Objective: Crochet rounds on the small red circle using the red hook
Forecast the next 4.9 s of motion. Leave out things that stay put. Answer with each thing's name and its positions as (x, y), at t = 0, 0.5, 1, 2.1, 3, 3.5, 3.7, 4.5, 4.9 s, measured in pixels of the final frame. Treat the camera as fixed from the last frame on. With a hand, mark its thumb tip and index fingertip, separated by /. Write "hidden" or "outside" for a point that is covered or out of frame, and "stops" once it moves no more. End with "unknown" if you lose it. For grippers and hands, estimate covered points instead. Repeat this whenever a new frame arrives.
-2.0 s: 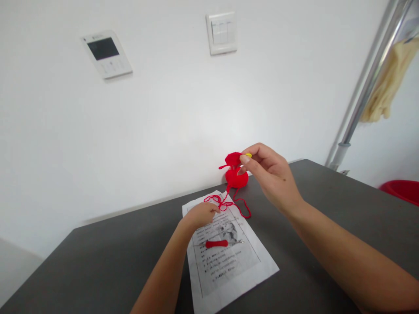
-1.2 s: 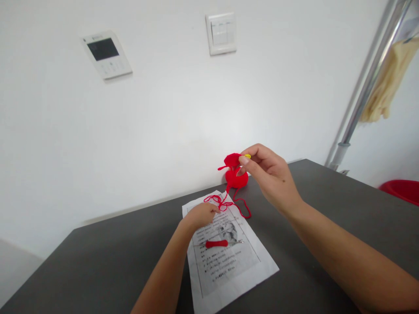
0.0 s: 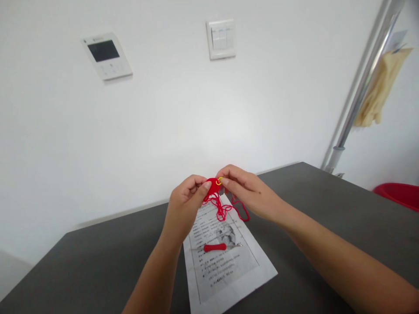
small red crocheted circle with yellow stitch marker: (213, 185) (216, 189) (217, 189) (218, 189) (219, 191) (221, 190) (219, 190) stops
left hand: (211, 183)/(211, 189) (215, 183)/(214, 190) (214, 184)/(215, 190) (214, 186)/(215, 192) (214, 188)/(217, 193) (216, 187)/(217, 192) (215, 188)/(216, 193) (216, 191)/(218, 195) (215, 192)/(219, 198)
right hand: (220, 180)/(218, 187) (220, 185)/(227, 197) (219, 186)/(227, 197) (221, 187)/(228, 198) (223, 188)/(227, 198) (226, 186)/(227, 195) (224, 186)/(224, 194) (225, 188)/(227, 197) (224, 188)/(226, 198)

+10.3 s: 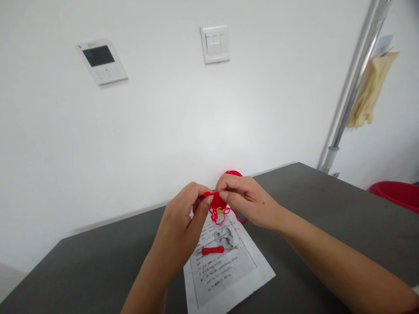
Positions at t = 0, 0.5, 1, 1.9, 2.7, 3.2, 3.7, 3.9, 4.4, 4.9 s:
left hand: (207, 196)/(213, 205) (208, 197)/(213, 206) (209, 197)/(215, 207) (213, 197)/(216, 209) (212, 197)/(216, 207) (211, 192)/(212, 198) (211, 191)/(211, 197) (213, 192)/(214, 198) (216, 197)/(216, 199) (216, 197)/(216, 199)

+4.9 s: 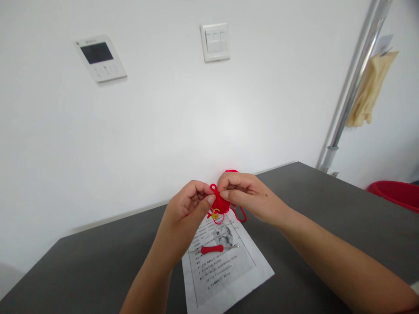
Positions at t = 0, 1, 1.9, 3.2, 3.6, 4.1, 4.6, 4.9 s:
small red crocheted circle with yellow stitch marker: (220, 202) (220, 202) (221, 206) (221, 206) (220, 206) (219, 203) (217, 200) (210, 196)
left hand: (215, 196)/(216, 198) (214, 196)/(213, 201) (188, 184)/(189, 191) (212, 194)/(213, 199) (213, 195)/(211, 205) (210, 193)/(209, 199) (213, 193)/(210, 194) (210, 190)/(206, 193)
right hand: (223, 196)/(225, 201) (221, 196)/(224, 201) (223, 200)/(227, 206) (222, 199)/(225, 206) (223, 199)/(226, 206) (220, 195)/(224, 204) (217, 191)/(221, 202) (224, 176)/(222, 186)

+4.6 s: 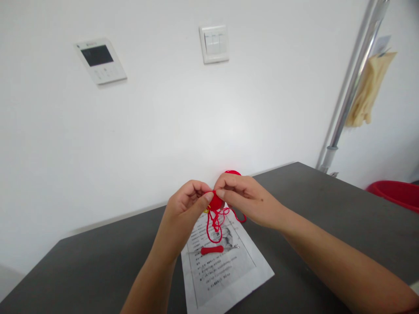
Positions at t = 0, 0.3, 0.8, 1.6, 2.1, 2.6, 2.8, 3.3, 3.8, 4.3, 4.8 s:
small red crocheted circle with yellow stitch marker: (216, 201) (209, 197) (200, 192) (193, 189) (194, 190) (193, 190) (194, 190) (197, 192) (200, 194) stops
red-handled crochet hook: (212, 249) (212, 249) (212, 249) (223, 188) (226, 185) (227, 168) (228, 163) (239, 192) (248, 188) stops
left hand: (212, 194)/(210, 195) (209, 191)/(206, 194) (201, 186)/(197, 188) (195, 183)/(190, 186) (195, 183)/(192, 185) (194, 183)/(191, 186) (194, 183)/(192, 186) (197, 184)/(195, 187) (201, 186)/(199, 187) stops
right hand: (216, 192)/(220, 202) (223, 177)/(222, 187) (212, 245)/(216, 238) (222, 185)/(215, 181) (214, 175)/(214, 182) (227, 158)/(220, 157) (233, 151)/(224, 153) (225, 182)/(222, 184) (231, 176)/(230, 197) stops

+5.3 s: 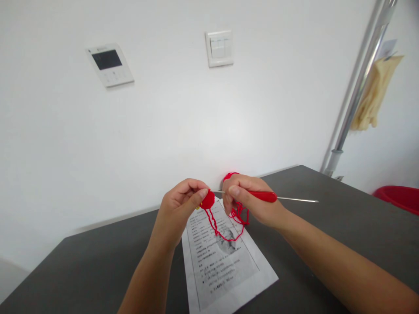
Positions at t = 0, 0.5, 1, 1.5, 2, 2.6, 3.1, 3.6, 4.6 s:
small red crocheted circle with yellow stitch marker: (208, 199) (211, 200) (216, 200) (213, 204) (216, 202) (218, 195) (218, 199) (215, 205) (208, 208)
red-handled crochet hook: (254, 195) (251, 200) (253, 203) (251, 206) (254, 207) (258, 207) (259, 219) (255, 226) (254, 206)
left hand: (208, 189)/(207, 193) (215, 195)/(205, 186) (208, 185)/(202, 182) (182, 180)/(188, 178) (215, 203)/(199, 182) (197, 191)/(195, 183) (218, 194)/(214, 174) (220, 200)/(212, 173) (209, 200)/(208, 176)
right hand: (226, 189)/(228, 207) (216, 201)/(220, 204) (218, 198)/(220, 200) (217, 200)/(220, 205) (220, 199)/(221, 205) (225, 192)/(225, 200) (222, 200)/(223, 209) (223, 219)/(218, 216) (223, 206)/(219, 212)

